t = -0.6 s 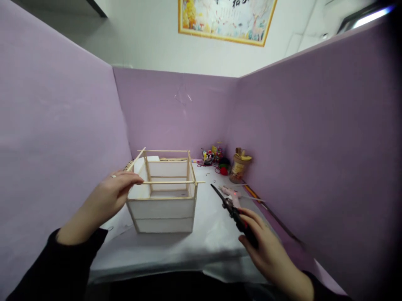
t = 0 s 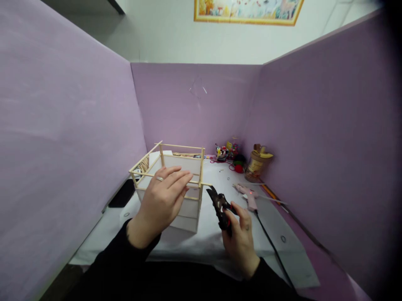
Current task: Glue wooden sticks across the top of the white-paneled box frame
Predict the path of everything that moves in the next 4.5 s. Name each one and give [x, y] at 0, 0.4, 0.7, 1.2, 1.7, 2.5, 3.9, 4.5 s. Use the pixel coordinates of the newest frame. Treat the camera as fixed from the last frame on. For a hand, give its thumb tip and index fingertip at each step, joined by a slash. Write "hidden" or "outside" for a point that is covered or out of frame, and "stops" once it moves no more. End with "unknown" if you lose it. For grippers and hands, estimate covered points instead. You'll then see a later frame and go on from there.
white-paneled wooden box frame: [172, 186] [172, 187] [173, 188] [174, 190] [179, 188] [181, 188] [188, 195] [191, 194]
black and red pruning shears: [221, 208] [215, 205] [215, 204] [217, 200] [225, 196] [237, 204] [248, 187] [245, 181]
left hand: [185, 187]/[195, 177] [191, 182]/[195, 182] [191, 182]/[195, 183] [193, 173]/[198, 176] [201, 174]/[204, 176] [193, 179]/[198, 175] [153, 214]/[147, 200] [188, 185]/[189, 188]
right hand: [228, 222]/[222, 211] [219, 218]/[215, 207] [217, 217]/[214, 207] [217, 212]/[218, 197] [219, 206]/[222, 201] [246, 214]/[249, 206] [251, 198]/[260, 187] [237, 187]/[243, 181]

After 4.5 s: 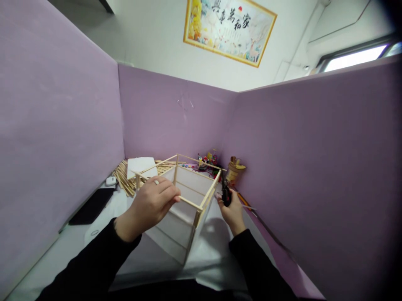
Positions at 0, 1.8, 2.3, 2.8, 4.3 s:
white-paneled wooden box frame: [181, 204] [172, 211] [172, 206] [184, 199] [172, 201]
black and red pruning shears: [225, 191] [243, 217] [238, 193] [254, 214] [229, 220]
left hand: [179, 195]/[180, 198] [122, 188]/[130, 186] [141, 218]/[147, 217] [193, 235]/[201, 221] [139, 209]/[142, 209]
right hand: [218, 196]/[223, 190] [221, 223]/[218, 215] [223, 200]/[222, 199] [236, 222]/[235, 219] [221, 239]/[218, 229]

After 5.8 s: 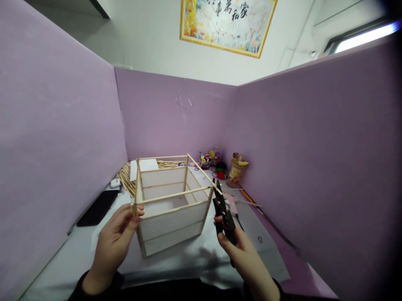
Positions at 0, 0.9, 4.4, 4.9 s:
white-paneled wooden box frame: [172, 205] [175, 205] [183, 216] [184, 216]
left hand: [138, 215]/[142, 215] [141, 215]/[145, 214] [140, 231]/[145, 229] [141, 232]/[145, 227]
right hand: [218, 233]/[216, 219] [214, 218]/[219, 221] unknown

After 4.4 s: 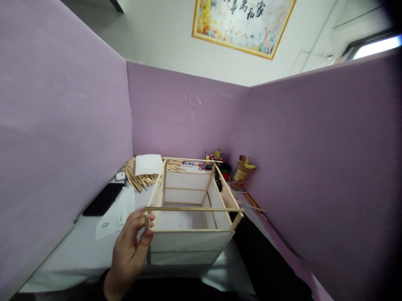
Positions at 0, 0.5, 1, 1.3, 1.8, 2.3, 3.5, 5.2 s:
white-paneled wooden box frame: [190, 214] [191, 214] [187, 214] [187, 214] [191, 213] [191, 213] [191, 212] [178, 202]
left hand: [147, 226]/[152, 224] [148, 226]/[152, 222] [153, 228]/[146, 212] [149, 231]/[141, 215] [156, 236]/[143, 217] [157, 235]/[152, 219] [156, 233]/[150, 219] unknown

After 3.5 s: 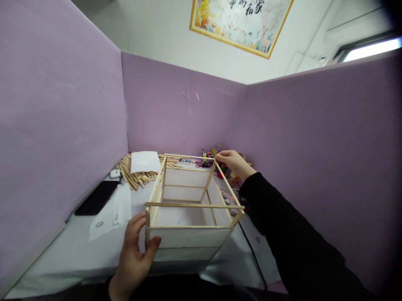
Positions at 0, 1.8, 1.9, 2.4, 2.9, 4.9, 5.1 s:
white-paneled wooden box frame: [190, 210] [178, 200] [171, 208] [167, 208] [167, 208] [166, 203] [166, 203]
black and red pruning shears: hidden hidden [264, 215] [264, 215] [264, 215] [253, 210] [261, 221]
right hand: [213, 156]/[214, 161] [215, 179]/[220, 169] [211, 191]/[219, 178] [206, 198]/[222, 188] [206, 197]/[221, 189] [253, 215]/[254, 214] [234, 214]/[234, 211]

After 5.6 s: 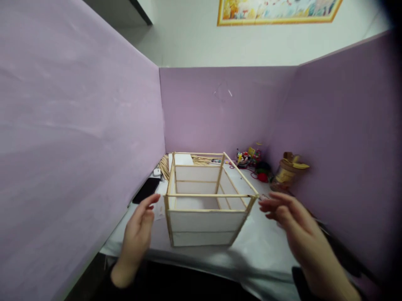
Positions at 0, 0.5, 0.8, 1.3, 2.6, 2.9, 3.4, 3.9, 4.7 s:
white-paneled wooden box frame: [205, 201] [207, 197] [210, 162] [219, 204] [223, 207] [222, 205] stops
left hand: [153, 208]/[156, 196] [175, 165]/[172, 164] [174, 173]/[171, 169] [176, 210]/[181, 209] [194, 236]/[201, 230] [196, 236]/[203, 231] [179, 171]/[182, 165] [208, 163]/[200, 158] [207, 164]/[201, 160]
right hand: [272, 204]/[264, 196] [240, 162]/[242, 162] [257, 179]/[261, 169] [259, 231]/[256, 225] [276, 187]/[266, 181] [223, 170]/[219, 165] [224, 173]/[219, 167] [222, 174]/[217, 167] [220, 175]/[218, 168]

